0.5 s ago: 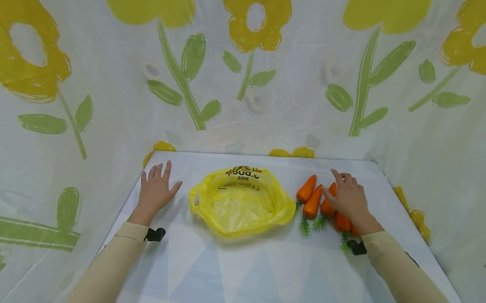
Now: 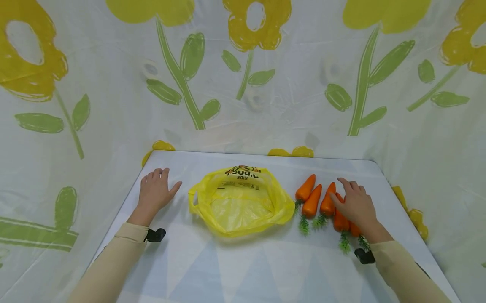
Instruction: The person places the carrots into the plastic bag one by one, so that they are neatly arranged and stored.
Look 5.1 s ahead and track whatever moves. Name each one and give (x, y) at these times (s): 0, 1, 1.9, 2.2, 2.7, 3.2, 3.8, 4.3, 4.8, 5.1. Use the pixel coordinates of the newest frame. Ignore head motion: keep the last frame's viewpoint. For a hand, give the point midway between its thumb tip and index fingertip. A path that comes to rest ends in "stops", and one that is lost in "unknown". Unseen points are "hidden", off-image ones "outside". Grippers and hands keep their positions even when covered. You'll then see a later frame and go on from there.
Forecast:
orange toy carrot: (355, 230) (355, 230) (355, 230) (350, 218) (350, 216) (350, 214) (350, 214) (350, 214) (351, 211) (350, 208)
left hand: (170, 177) (174, 181) (180, 182) (185, 184) (193, 187) (200, 196) (203, 196) stops
right hand: (335, 188) (347, 200) (351, 214) (350, 214) (348, 214) (348, 215) (347, 215) (348, 215) (349, 212) (349, 210)

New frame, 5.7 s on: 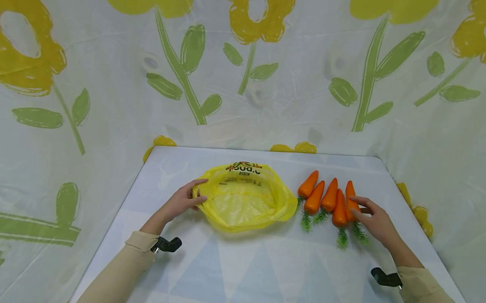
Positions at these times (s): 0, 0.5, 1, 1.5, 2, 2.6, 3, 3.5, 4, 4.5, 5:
orange toy carrot: (352, 203) (347, 201) (341, 199) (333, 198) (325, 196) (316, 194) (311, 193) (307, 192) (303, 190) (293, 189) (286, 189)
right hand: (349, 204) (346, 202) (339, 200) (332, 199) (324, 197) (315, 196) (311, 195) (307, 194) (303, 193) (294, 193) (286, 192)

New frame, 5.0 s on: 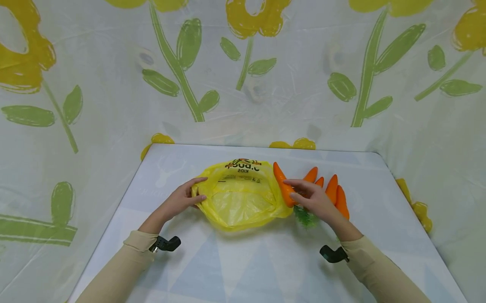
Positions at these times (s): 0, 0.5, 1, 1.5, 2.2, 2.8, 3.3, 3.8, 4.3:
orange toy carrot: (285, 186) (276, 187) (268, 187) (260, 188) (249, 186) (242, 186) (234, 188) (228, 190) (225, 192)
right hand: (285, 189) (276, 190) (266, 191) (258, 190) (246, 187) (238, 186) (229, 189) (224, 189) (219, 194)

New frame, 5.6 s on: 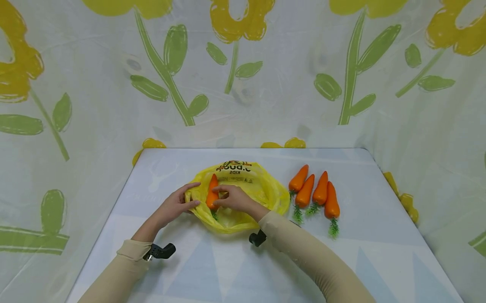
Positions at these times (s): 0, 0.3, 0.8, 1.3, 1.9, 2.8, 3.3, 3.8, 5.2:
right hand: (210, 198) (211, 198) (217, 196) (226, 194) (234, 193) (248, 188) (256, 187) (266, 184) (295, 183)

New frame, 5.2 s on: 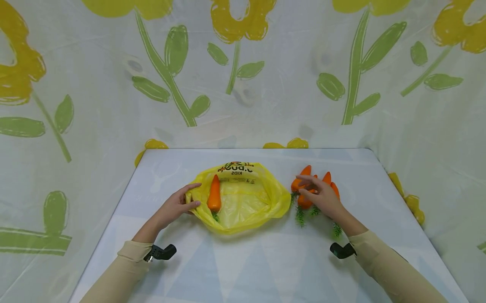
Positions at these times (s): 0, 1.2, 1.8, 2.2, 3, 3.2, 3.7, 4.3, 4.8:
right hand: (297, 184) (315, 187) (325, 189) (332, 192) (330, 201) (329, 203) (331, 200) (332, 199) (332, 193)

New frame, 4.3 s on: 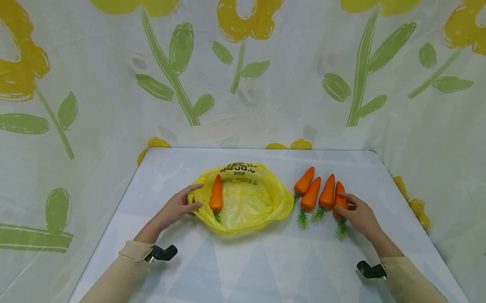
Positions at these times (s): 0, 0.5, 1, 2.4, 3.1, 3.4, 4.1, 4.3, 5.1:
orange toy carrot: (340, 201) (339, 195) (337, 192) (316, 190) (306, 191) (302, 191) (293, 190) (291, 190) (280, 192)
right hand: (336, 202) (336, 195) (333, 193) (313, 193) (304, 194) (299, 196) (291, 196) (289, 196) (279, 199)

